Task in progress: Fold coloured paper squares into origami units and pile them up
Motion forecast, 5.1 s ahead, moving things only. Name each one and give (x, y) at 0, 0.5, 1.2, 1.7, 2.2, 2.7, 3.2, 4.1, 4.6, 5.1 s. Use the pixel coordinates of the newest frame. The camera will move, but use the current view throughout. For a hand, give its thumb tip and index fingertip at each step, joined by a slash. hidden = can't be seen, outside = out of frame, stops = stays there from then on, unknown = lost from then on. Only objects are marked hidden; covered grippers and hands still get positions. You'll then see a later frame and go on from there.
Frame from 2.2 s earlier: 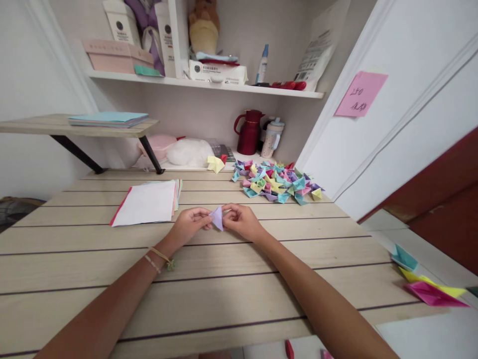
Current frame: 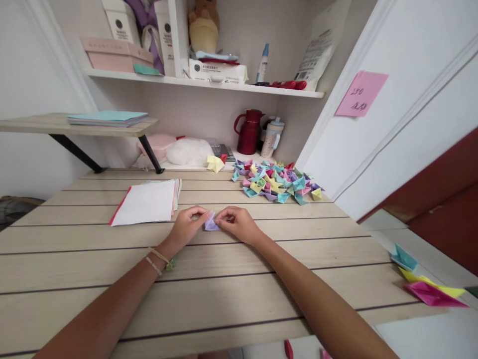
lilac origami boat: (211, 223) (210, 224) (209, 223) (213, 216) (214, 210) (215, 212) (242, 189) hidden hidden hidden
pink patterned paper with white back: (145, 202) (145, 202) (145, 202) (145, 202) (145, 202) (145, 202) (143, 202) (181, 183) (214, 204) (213, 200)
left hand: (212, 215)/(213, 218) (209, 212)/(210, 211) (216, 230)/(210, 222) (215, 221)/(207, 216) (209, 213)/(204, 204) (208, 213)/(210, 205) (182, 210)/(177, 201) (174, 188)/(172, 185) (199, 202)/(197, 197) (196, 205)/(199, 198)
right hand: (218, 223)/(217, 223) (216, 223)/(215, 223) (217, 225)/(213, 221) (215, 225)/(216, 212) (225, 216)/(224, 211) (229, 214)/(224, 215) (255, 198)/(249, 197) (240, 200)/(241, 187) (230, 207)/(229, 208) (234, 208)/(228, 201)

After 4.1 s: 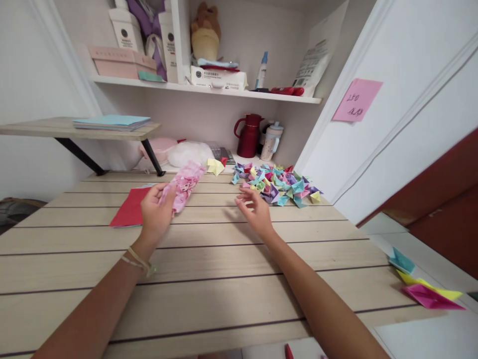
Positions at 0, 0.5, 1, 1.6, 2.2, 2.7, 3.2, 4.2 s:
pink patterned paper with white back: (183, 185) (214, 205) (214, 202) (216, 230) (221, 199) (212, 217) (219, 210) (208, 222)
left hand: (176, 190)/(173, 187) (200, 204)/(198, 199) (197, 207)/(200, 200) (206, 220)/(201, 213) (200, 203)/(198, 196) (205, 217)/(207, 211) (213, 225)/(211, 224) (205, 211)/(213, 209)
right hand: (239, 202)/(241, 190) (230, 209)/(229, 211) (234, 210)/(229, 204) (230, 220)/(224, 215) (234, 205)/(229, 201) (221, 232)/(214, 218) (221, 222)/(222, 218) (223, 225)/(216, 219)

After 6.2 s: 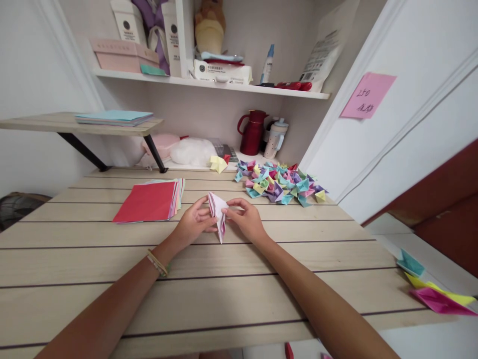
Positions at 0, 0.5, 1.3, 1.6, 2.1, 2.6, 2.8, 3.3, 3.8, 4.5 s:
pink patterned paper with white back: (218, 214) (218, 213) (206, 214) (210, 218) (218, 218) (217, 215) (217, 212) (219, 212) (217, 207) (216, 214)
left hand: (220, 220)/(212, 196) (215, 213)/(213, 195) (213, 217)/(202, 196) (208, 217)/(205, 196) (214, 221)/(215, 210) (208, 212)/(211, 208) (207, 211)/(209, 206) (209, 209)/(209, 208) (206, 208)/(205, 202) (210, 212)/(210, 207)
right hand: (226, 212)/(227, 205) (228, 208)/(225, 202) (218, 219)/(217, 204) (211, 227)/(213, 202) (228, 215)/(226, 208) (230, 215)/(227, 207) (231, 214)/(228, 207) (233, 206)/(231, 207) (233, 212)/(230, 208) (230, 210)/(232, 207)

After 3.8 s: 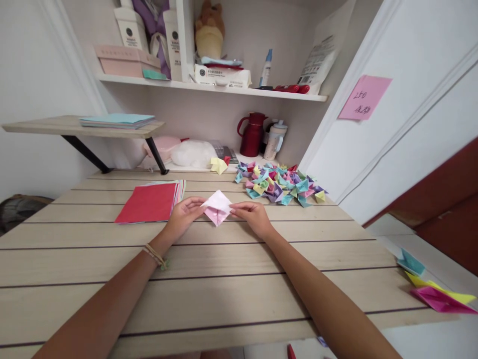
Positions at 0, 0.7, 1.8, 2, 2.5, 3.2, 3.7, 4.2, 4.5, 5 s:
pink patterned paper with white back: (217, 207) (217, 214) stops
left hand: (207, 208)/(206, 202) (211, 212)/(210, 208) (210, 210)/(210, 210) (209, 210)/(207, 206) (216, 222)/(216, 210) (212, 213)/(213, 212) (210, 213)/(210, 210) (207, 209)/(210, 209) (212, 213)/(213, 206) (215, 220)/(215, 219)
right hand: (233, 212)/(231, 208) (230, 210)/(233, 207) (224, 222)/(223, 209) (223, 223)/(222, 211) (223, 220)/(221, 207) (224, 216)/(222, 216) stops

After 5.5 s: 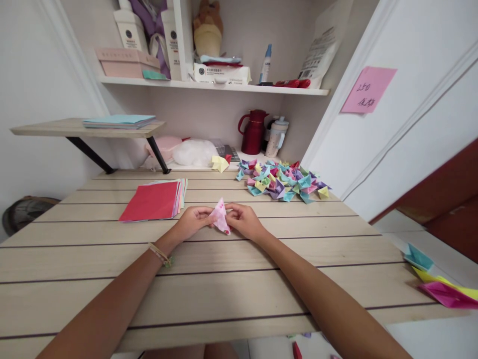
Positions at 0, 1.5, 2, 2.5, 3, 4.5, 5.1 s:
pink patterned paper with white back: (220, 216) (219, 211) (222, 212) (220, 213) (221, 219) (221, 212) (218, 207)
left hand: (219, 219)/(220, 216) (216, 217)/(215, 208) (217, 213)/(215, 200) (216, 214)/(216, 209) (219, 216)/(218, 205) (216, 214)/(216, 208) (213, 207)/(214, 210)
right hand: (224, 219)/(218, 211) (228, 211)/(223, 207) (228, 208)/(226, 198) (229, 208)/(224, 210) stops

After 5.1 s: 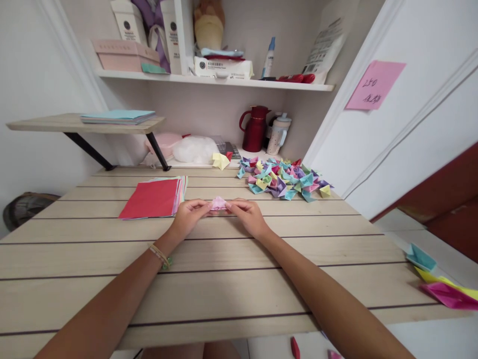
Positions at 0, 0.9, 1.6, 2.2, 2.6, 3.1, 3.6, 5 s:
pink patterned paper with white back: (219, 204) (217, 212) (215, 207) (217, 208) (219, 209) (220, 208) (218, 217) (220, 218)
left hand: (213, 205)/(214, 207) (217, 209)/(214, 214) (213, 204)/(214, 205) (215, 205)/(217, 205) (216, 208)/(217, 208) (219, 210)/(221, 208) (223, 218)/(223, 220) (216, 207)/(215, 209)
right hand: (228, 207)/(223, 207) (221, 214)/(220, 209) (224, 211)/(222, 205) (225, 211)/(221, 205) (225, 214)/(222, 204) (230, 211)/(222, 204) (223, 214)/(220, 213) (226, 219)/(225, 219)

